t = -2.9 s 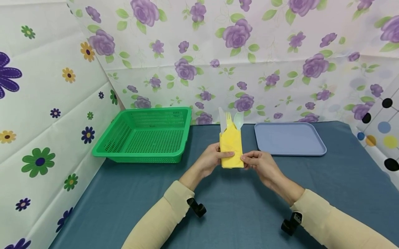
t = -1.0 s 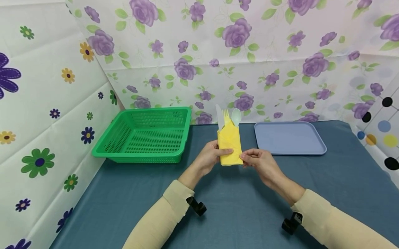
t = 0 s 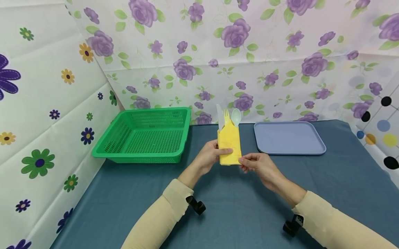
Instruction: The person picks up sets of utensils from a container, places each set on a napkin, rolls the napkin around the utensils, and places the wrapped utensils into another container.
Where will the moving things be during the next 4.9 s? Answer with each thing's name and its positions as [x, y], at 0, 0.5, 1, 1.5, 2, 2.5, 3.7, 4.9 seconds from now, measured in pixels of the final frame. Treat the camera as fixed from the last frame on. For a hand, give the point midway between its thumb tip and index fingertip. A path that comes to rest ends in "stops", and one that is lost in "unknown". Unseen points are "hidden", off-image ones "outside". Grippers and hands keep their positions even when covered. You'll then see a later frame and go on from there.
yellow napkin bundle with plastic utensils: [229, 136] [230, 137] [231, 137] [230, 134] [230, 134] [227, 132] [228, 132] [215, 124]
left hand: [230, 147] [230, 147] [231, 147] [231, 144] [231, 144] [228, 140] [228, 141] [215, 134]
right hand: [236, 159] [236, 160] [238, 163] [238, 160] [238, 158] [235, 157] [235, 157] [220, 149]

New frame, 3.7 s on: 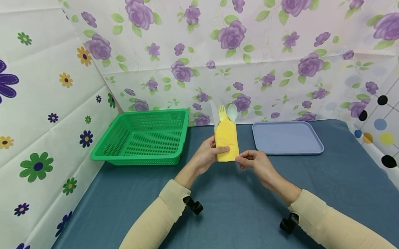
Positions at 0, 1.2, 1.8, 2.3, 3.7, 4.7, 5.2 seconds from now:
yellow napkin bundle with plastic utensils: [226, 133] [213, 125] [193, 121] [185, 120] [169, 121] [166, 126] [169, 130]
left hand: [226, 142] [213, 135] [193, 129] [185, 127] [169, 128] [166, 132] [166, 135]
right hand: [233, 158] [218, 150] [199, 145] [190, 143] [173, 142] [182, 137] [179, 140]

